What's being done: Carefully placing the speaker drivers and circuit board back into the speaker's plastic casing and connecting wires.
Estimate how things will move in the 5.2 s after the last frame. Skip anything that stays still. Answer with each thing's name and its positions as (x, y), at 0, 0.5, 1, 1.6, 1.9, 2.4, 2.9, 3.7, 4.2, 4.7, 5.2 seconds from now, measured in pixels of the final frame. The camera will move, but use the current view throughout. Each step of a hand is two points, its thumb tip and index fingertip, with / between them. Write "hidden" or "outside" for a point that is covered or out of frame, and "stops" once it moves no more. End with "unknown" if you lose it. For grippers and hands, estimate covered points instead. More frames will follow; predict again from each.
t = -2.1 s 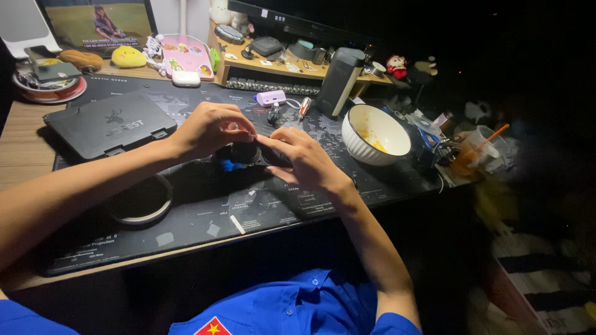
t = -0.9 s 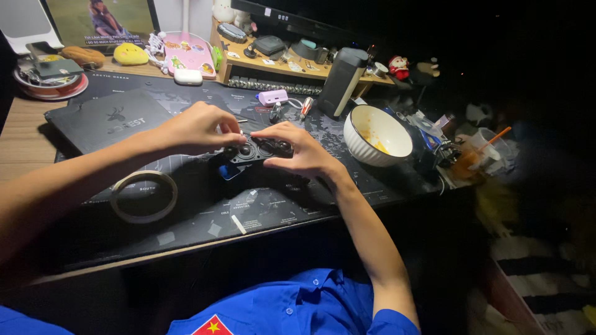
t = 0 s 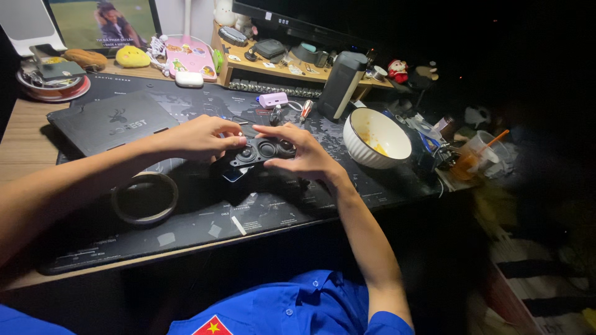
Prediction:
black speaker driver module with wires: (265, 149) (272, 147) (270, 145) (271, 150) (271, 148) (266, 147) (262, 148) (262, 146) (260, 148) (263, 143) (273, 138)
black plastic speaker casing: (237, 170) (237, 170) (253, 166) (251, 160) (253, 159) (253, 160) (252, 162) (252, 161) (250, 159) (252, 157) (271, 120)
left hand: (241, 143)/(241, 147) (237, 144)/(233, 143) (246, 189)/(230, 160) (233, 164)/(233, 138) (230, 164)/(235, 137) (231, 166)/(237, 140) (240, 156)/(238, 138) (239, 153)/(238, 137) (239, 152)/(241, 135) (247, 127)/(253, 127) (247, 126)/(252, 106)
right hand: (265, 168)/(257, 127) (268, 163)/(265, 124) (277, 152)/(272, 118) (272, 159)/(273, 120) (267, 165)/(266, 127) (265, 161)/(263, 133) (262, 164)/(259, 141) (259, 162)/(260, 143) (258, 162)/(261, 142) (261, 156)/(261, 128) (291, 124)/(288, 103)

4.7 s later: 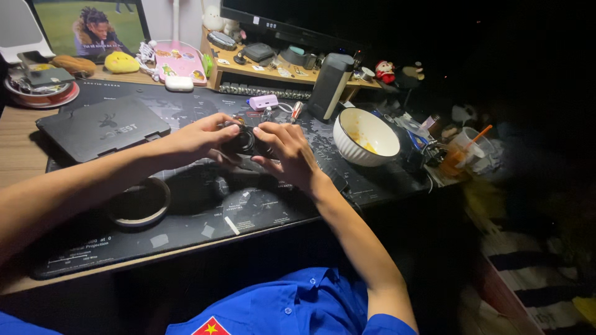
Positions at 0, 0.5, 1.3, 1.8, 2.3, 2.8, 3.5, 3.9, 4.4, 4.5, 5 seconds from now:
black speaker driver module with wires: (255, 145) (265, 140) (266, 139) (266, 141) (267, 143) (268, 142) (268, 139) (268, 141) (275, 134) (275, 135) (268, 141)
black plastic speaker casing: (244, 158) (261, 122) (263, 124) (264, 126) (266, 125) (266, 125) (242, 137) (237, 135) (249, 140) (247, 139) (239, 137)
left hand: (238, 130)/(245, 129) (239, 129)/(243, 109) (243, 137)/(246, 110) (242, 138)/(247, 112) (239, 135)/(244, 114) (240, 135)/(244, 113) (245, 159)/(251, 119) (242, 157)/(242, 123) (252, 165)/(248, 128) (252, 164)/(248, 128) (246, 164)/(246, 128)
right hand: (253, 158)/(253, 130) (282, 126)/(279, 105) (280, 131)/(280, 118) (283, 131)/(281, 117) (275, 142)/(279, 119) (274, 141)/(280, 118) (280, 126)/(270, 123) (261, 158)/(263, 123) (270, 147)/(274, 118) (267, 149)/(270, 115) (258, 159)/(262, 123)

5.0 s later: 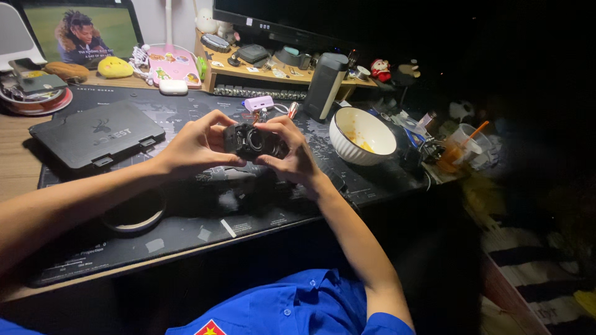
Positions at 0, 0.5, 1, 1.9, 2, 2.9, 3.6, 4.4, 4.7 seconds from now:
black speaker driver module with wires: (264, 142) (262, 145) (261, 144) (275, 139) (275, 140) (274, 145) (269, 134) (280, 142) (277, 150)
black plastic speaker casing: (234, 140) (234, 141) (234, 139) (250, 151) (250, 151) (250, 155) (245, 137) (243, 141) (238, 137)
left hand: (242, 166)/(241, 130) (241, 163)/(239, 130) (246, 161)/(240, 132) (243, 143)/(234, 130) (245, 141)/(237, 130) (239, 133)/(238, 130) (238, 142)/(245, 113) (228, 141)/(244, 117) (228, 141)/(244, 116)
right hand: (254, 161)/(257, 125) (252, 164)/(256, 131) (258, 152)/(257, 128) (286, 120)/(264, 138) (284, 118)/(264, 139) (279, 127)/(263, 137) (275, 142)/(266, 120) (267, 158)/(281, 123) (264, 165)/(272, 131)

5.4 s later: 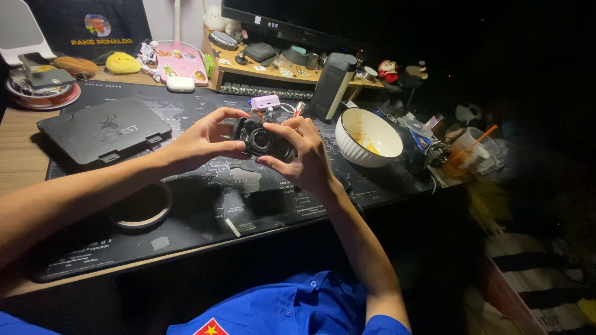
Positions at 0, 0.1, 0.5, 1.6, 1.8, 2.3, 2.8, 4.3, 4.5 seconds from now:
black speaker driver module with wires: (271, 144) (270, 143) (267, 145) (262, 149) stops
black plastic speaker casing: (242, 133) (241, 132) (240, 134) (238, 147) (238, 149) (236, 151) (235, 149) (233, 141) (233, 141)
left hand: (244, 146)/(249, 115) (243, 146)/(247, 113) (244, 146)/(248, 119) (242, 144)/(246, 128) (241, 144)/(244, 131) (240, 137)/(242, 132) (239, 136)/(241, 128) (246, 152)/(247, 127) (245, 150)/(247, 129)
right hand: (260, 159)/(264, 126) (259, 158)/(263, 124) (257, 157)/(261, 126) (253, 161)/(254, 133) (253, 163)/(252, 134) (250, 163)/(251, 135) (253, 159)/(250, 133) (257, 160)/(254, 135) (259, 161)/(254, 136)

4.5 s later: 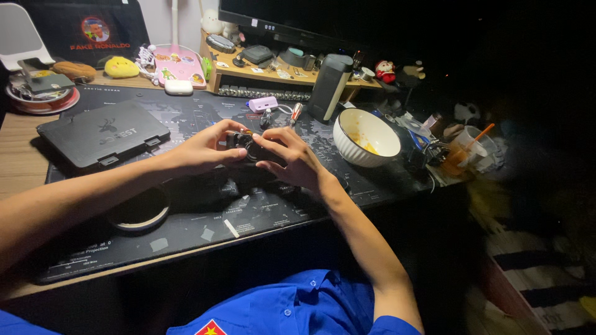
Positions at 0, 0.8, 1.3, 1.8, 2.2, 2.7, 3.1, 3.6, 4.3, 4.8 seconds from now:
black speaker driver module with wires: (259, 152) (260, 151) (267, 142) (274, 138) (281, 145) (285, 157) (283, 156) (277, 148) (266, 137) (246, 115)
black plastic speaker casing: (232, 142) (257, 127) (262, 120) (264, 123) (268, 129) (267, 142) (268, 145) (261, 135) (251, 135) (230, 119)
left hand: (244, 151)/(246, 131) (241, 145)/(245, 126) (240, 141)/(242, 118) (246, 151)/(244, 127) (248, 163)/(239, 135) (254, 177)/(259, 135) (247, 177)/(264, 129) (249, 174)/(260, 124) (246, 170)/(253, 122) (241, 152)/(225, 93)
right hand: (258, 162)/(253, 137) (261, 158)/(256, 134) (279, 135)/(288, 123) (282, 139)/(293, 132) (284, 150)/(302, 142) (280, 162)/(304, 154) (276, 160)/(301, 144) (277, 146)/(295, 105) (256, 125)/(275, 95) (257, 127)/(260, 104)

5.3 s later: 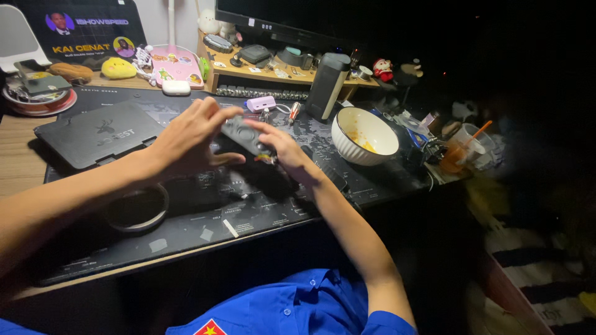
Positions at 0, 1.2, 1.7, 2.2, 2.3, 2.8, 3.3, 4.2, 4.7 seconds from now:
black speaker driver module with wires: (245, 135) (248, 162) stops
black plastic speaker casing: (237, 145) (244, 173) stops
left hand: (243, 162)/(242, 109) (240, 174)/(236, 152) (242, 173)/(233, 154) (243, 174)/(234, 156) (244, 176)/(234, 154) (244, 176)/(234, 155) (252, 177)/(238, 152) (252, 178)/(245, 152) (253, 177)/(243, 153)
right hand: (260, 138)/(245, 119) (263, 166)/(258, 160) (259, 165)/(257, 158) (254, 167)/(253, 166) (255, 168)/(257, 167) (258, 168)/(262, 166) (259, 170)/(260, 166) (262, 168)/(261, 165) (265, 168)/(265, 165)

